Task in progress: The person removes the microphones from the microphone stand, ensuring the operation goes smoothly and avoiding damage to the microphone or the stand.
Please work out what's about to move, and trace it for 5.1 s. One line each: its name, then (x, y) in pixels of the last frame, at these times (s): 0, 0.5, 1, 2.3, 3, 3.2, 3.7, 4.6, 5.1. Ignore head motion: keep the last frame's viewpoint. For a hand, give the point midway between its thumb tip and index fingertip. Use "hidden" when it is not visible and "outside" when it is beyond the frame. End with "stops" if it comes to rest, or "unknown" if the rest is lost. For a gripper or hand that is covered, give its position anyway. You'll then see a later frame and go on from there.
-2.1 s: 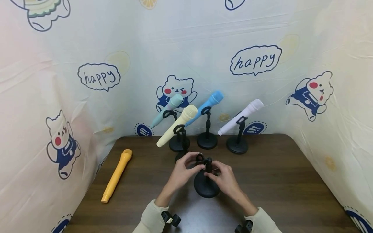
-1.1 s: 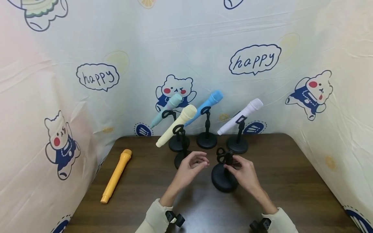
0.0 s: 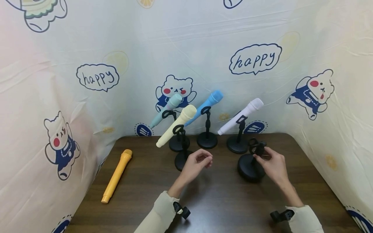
black microphone stand: (254, 162) (265, 157) (275, 154) (283, 149) stops
black microphone stand: (239, 137) (239, 137) (239, 137) (241, 136) (241, 139) (241, 141) (240, 144) (236, 148) (229, 152)
lavender microphone: (241, 116) (241, 116) (241, 116) (241, 116) (241, 118) (241, 120) (240, 122) (236, 125) (229, 129)
left hand: (206, 157) (218, 149) (229, 141) (237, 131) (238, 130) (238, 133) (238, 135) (234, 139) (227, 143)
right hand: (251, 153) (265, 149) (274, 145) (283, 141) (283, 142) (283, 142) (284, 145) (265, 150) (241, 153)

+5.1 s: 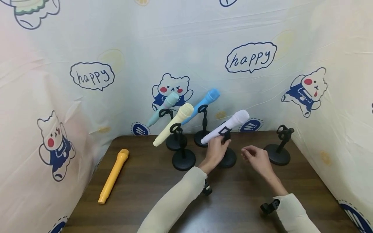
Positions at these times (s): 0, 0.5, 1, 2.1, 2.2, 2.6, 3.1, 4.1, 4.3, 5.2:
black microphone stand: (226, 150) (221, 157) (217, 165) (209, 173) stops
lavender microphone: (226, 127) (220, 133) (217, 141) (206, 151) (206, 150) (207, 150) (210, 149) (204, 148) (202, 148) (197, 154)
left hand: (224, 141) (219, 148) (215, 154) (202, 166) (200, 165) (198, 151) (210, 150) (204, 149) (202, 149) (200, 152)
right hand: (238, 151) (225, 148) (215, 151) (205, 159) (205, 160) (203, 162) stops

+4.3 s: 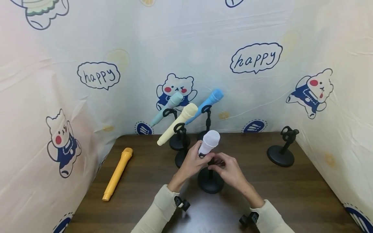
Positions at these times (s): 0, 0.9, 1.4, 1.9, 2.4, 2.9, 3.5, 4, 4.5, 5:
lavender microphone: (206, 148) (200, 154) (201, 154) (201, 154) (201, 154) (201, 154) (200, 153) (198, 152) stops
left hand: (205, 149) (203, 152) (200, 149) (197, 148) (195, 146) (195, 146) (194, 145) (193, 144) stops

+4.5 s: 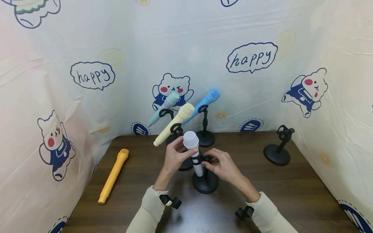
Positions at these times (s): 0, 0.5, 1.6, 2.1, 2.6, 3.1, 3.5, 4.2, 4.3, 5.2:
lavender microphone: (195, 152) (194, 152) (192, 147) (191, 144) (190, 141) (180, 129) (174, 122) (165, 125) (163, 126) (158, 140)
left hand: (188, 144) (188, 144) (185, 136) (184, 132) (182, 130) (171, 116) (164, 104) (158, 106) (157, 107) (156, 119)
right hand: (197, 161) (197, 161) (196, 161) (197, 161) (196, 161) (197, 161) (197, 161) (198, 166) (199, 169) (197, 170)

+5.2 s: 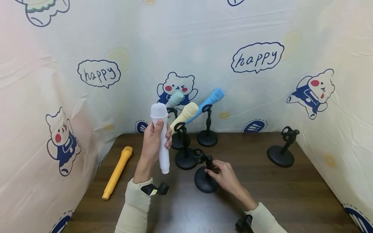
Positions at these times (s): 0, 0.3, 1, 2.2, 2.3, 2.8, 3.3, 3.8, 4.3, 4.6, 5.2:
black microphone stand: (207, 173) (210, 171) (219, 167) (232, 161) (233, 160) (238, 158) (244, 154) (251, 152) (255, 151) (258, 149) (259, 148)
lavender microphone: (162, 138) (156, 141) (143, 150) (137, 164) (136, 165) (132, 167) (131, 170) (129, 171) stops
left hand: (160, 118) (154, 121) (141, 131) (139, 148) (138, 149) (134, 153) (132, 158) (130, 161) (127, 161) stops
right hand: (200, 169) (203, 168) (213, 163) (227, 156) (228, 155) (233, 152) (239, 149) (246, 146) (250, 145) (252, 143) (255, 142)

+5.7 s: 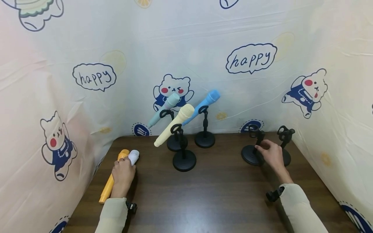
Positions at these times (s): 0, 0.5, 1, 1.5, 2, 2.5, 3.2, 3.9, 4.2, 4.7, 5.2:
cream yellow microphone: (175, 125) (175, 125) (175, 125) (175, 125) (175, 125) (175, 125) (176, 124) (176, 126) (179, 129) (188, 134) (199, 137)
black microphone stand: (183, 150) (183, 150) (183, 150) (183, 150) (183, 150) (183, 150) (183, 150) (183, 151) (185, 155) (192, 159) (202, 165)
left hand: (124, 164) (125, 164) (124, 164) (131, 149) (148, 138) (163, 126) (173, 124) (174, 126) (177, 129) (185, 134) (197, 138)
right hand: (254, 145) (254, 145) (254, 148) (231, 148) (211, 146) (191, 144) (174, 142) (175, 144) (177, 147) (184, 152) (194, 156)

